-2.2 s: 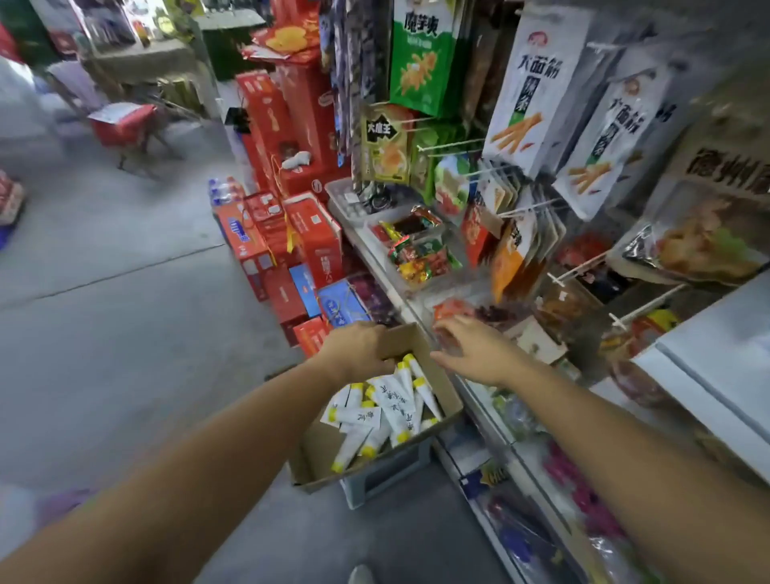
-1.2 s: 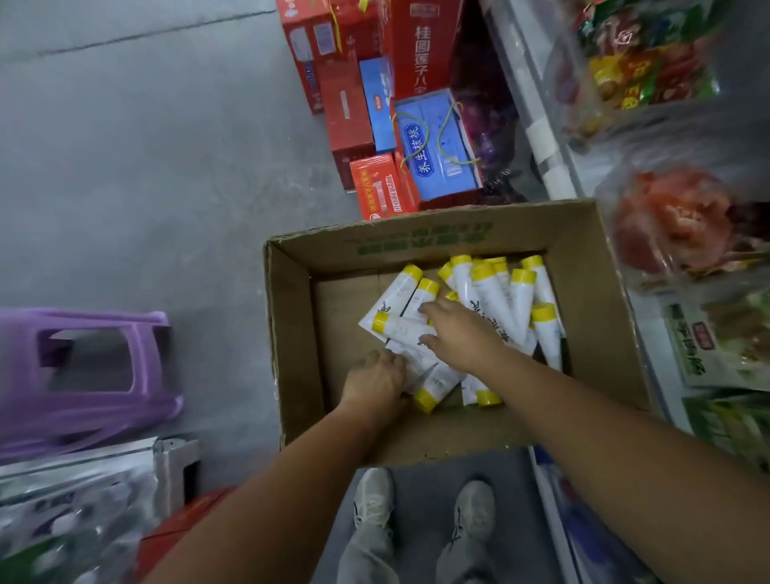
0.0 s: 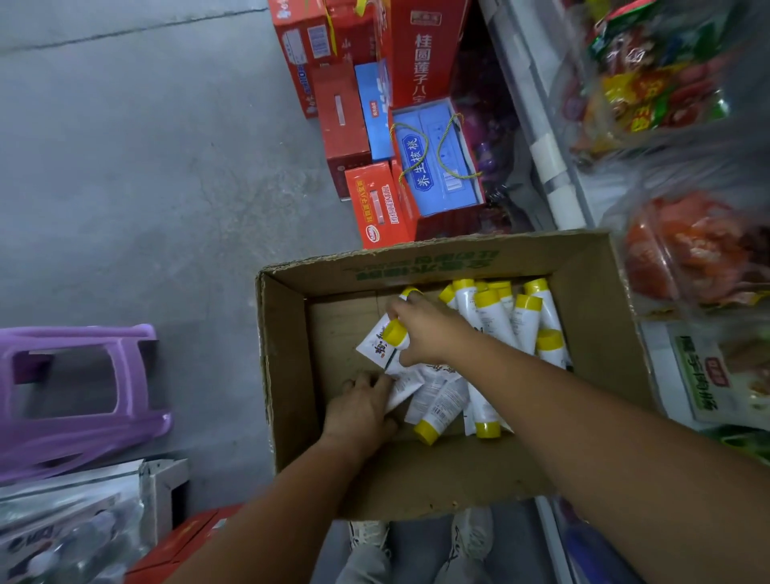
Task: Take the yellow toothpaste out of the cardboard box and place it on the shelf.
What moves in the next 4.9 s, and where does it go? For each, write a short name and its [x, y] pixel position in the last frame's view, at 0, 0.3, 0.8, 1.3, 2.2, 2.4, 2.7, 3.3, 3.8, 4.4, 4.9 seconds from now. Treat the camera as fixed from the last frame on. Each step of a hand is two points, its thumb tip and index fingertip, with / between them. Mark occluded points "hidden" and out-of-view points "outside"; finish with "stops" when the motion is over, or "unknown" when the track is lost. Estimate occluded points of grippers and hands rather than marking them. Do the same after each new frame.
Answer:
white tube with yellow cap: [402, 389] [391, 360] [404, 364] [423, 359] [651, 325] hidden hidden hidden hidden hidden hidden
white tube with yellow cap: [404, 336] [505, 376] [521, 366] [552, 349] hidden hidden hidden hidden hidden hidden hidden
left hand: [394, 417]/[390, 376] [402, 388]/[387, 342] [413, 393]/[409, 346] [432, 392]/[426, 328] [659, 405]/[737, 178] unknown
right hand: [404, 359]/[394, 314] [455, 340]/[459, 319] [534, 387]/[535, 370] [557, 389]/[562, 328] unknown

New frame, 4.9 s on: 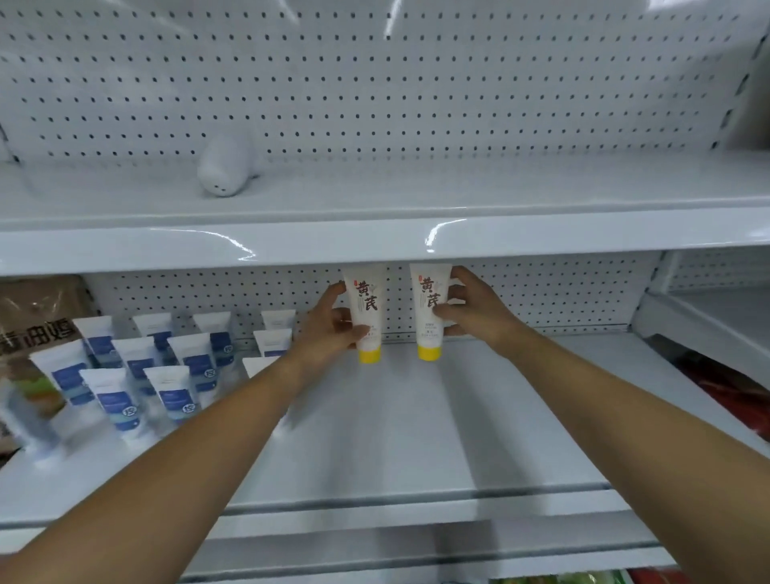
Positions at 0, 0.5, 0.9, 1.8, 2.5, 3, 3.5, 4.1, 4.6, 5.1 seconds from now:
white tube with yellow cap: [367, 313] [368, 323] [369, 330] stops
white tube with yellow cap: [430, 311] [418, 317] [413, 323] [431, 322] [453, 320] [441, 317] [424, 327] [424, 334] stops
left hand: [366, 332]/[355, 290] [366, 339]/[356, 304] [363, 344]/[360, 311] [368, 355]/[362, 327] [359, 361]/[347, 331] [432, 357]/[415, 333] [428, 354]/[414, 330] [425, 359]/[415, 335] [424, 361]/[414, 338] [429, 360]/[403, 348]
right hand: [436, 312]/[435, 281] [424, 319]/[422, 293] [418, 325]/[418, 300] [436, 326]/[434, 302] [458, 324]/[457, 299] [446, 321]/[444, 295] [430, 330]/[428, 307] [430, 337]/[427, 313] [430, 339]/[428, 316] [449, 358]/[452, 345]

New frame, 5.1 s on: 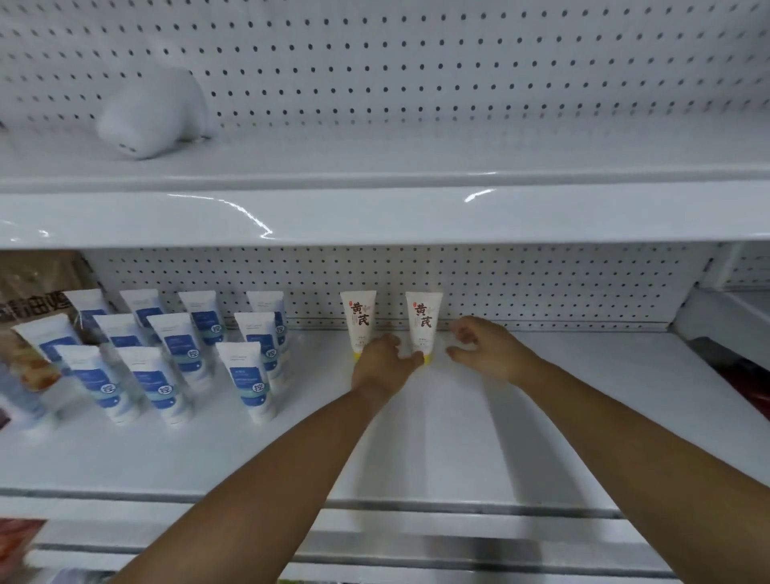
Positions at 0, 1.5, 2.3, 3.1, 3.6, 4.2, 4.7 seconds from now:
left hand: [424, 354]/[399, 338] outside outside outside outside outside outside
right hand: [447, 353]/[453, 338] outside outside outside outside outside outside

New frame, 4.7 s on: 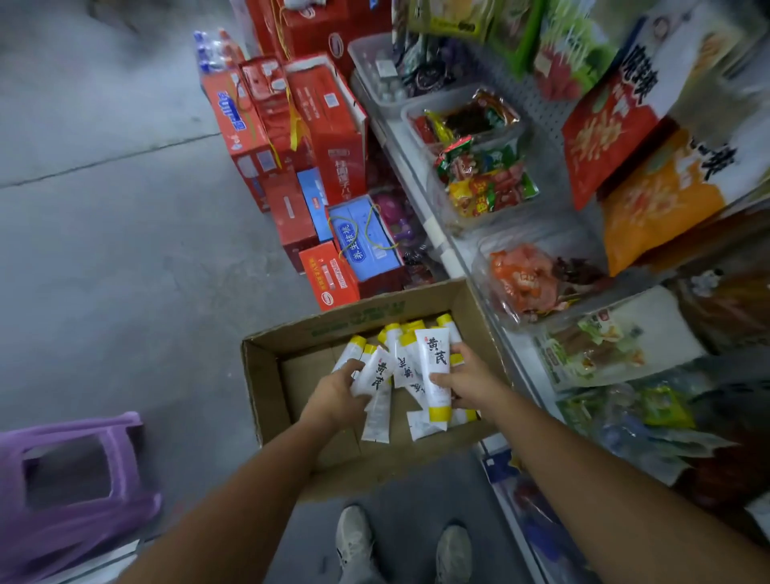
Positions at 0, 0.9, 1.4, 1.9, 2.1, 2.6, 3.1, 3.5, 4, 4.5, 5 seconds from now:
white tube with yellow cap: [372, 374] [423, 257] outside hidden hidden hidden hidden hidden hidden hidden hidden
white tube with yellow cap: [437, 374] [656, 125] hidden hidden hidden hidden hidden hidden hidden hidden hidden
left hand: [371, 396]/[369, 369] [425, 276]/[428, 217] outside unknown
right hand: [429, 378]/[439, 354] [651, 125]/[705, 42] unknown

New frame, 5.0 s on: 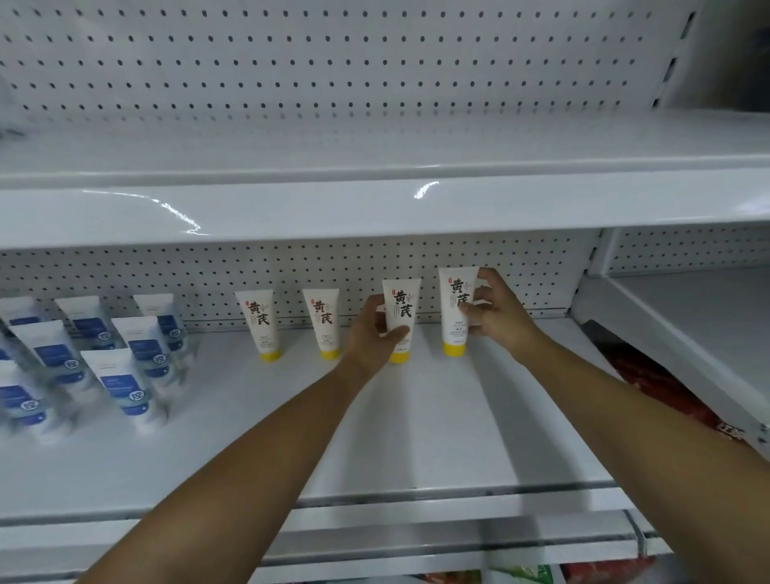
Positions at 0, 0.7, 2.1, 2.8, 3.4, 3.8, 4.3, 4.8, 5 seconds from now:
left hand: [405, 329]/[392, 303] [399, 329]/[386, 305] [398, 358]/[383, 350] [459, 343]/[447, 320] [450, 344]/[440, 322] [448, 346]/[439, 325] [452, 354]/[423, 340] [334, 389]/[314, 363] [214, 401]/[196, 375]
right hand: [462, 308]/[465, 281] [464, 301]/[468, 277] [461, 302]/[464, 275] [465, 310]/[469, 282] [453, 317]/[457, 292] [454, 320]/[457, 297] [474, 333]/[477, 321] [402, 383]/[402, 366] [300, 383]/[304, 364]

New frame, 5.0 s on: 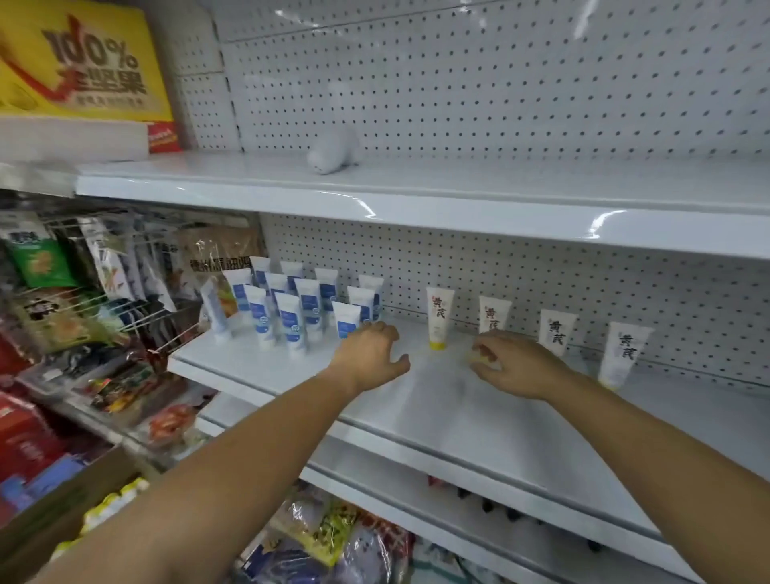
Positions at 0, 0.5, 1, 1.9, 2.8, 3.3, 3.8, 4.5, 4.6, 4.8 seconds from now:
white tube with yellow cap: hidden hidden [52, 574] [52, 574] [52, 574] [49, 577] [13, 565] outside outside outside
white tube with yellow cap: hidden hidden [64, 571] [64, 571] [64, 571] [65, 578] [43, 556] [29, 417] [31, 405] [32, 376]
left hand: [407, 356]/[395, 336] [161, 386]/[150, 380] outside outside outside outside [16, 558]/[16, 556] outside outside outside
right hand: [471, 363]/[474, 351] [231, 355]/[238, 340] [62, 414]/[74, 401] [54, 486]/[55, 480] [83, 547]/[74, 552] [78, 557]/[83, 558] [66, 544]/[50, 544] [35, 425]/[34, 414] [32, 412]/[39, 400] [35, 382]/[39, 371]

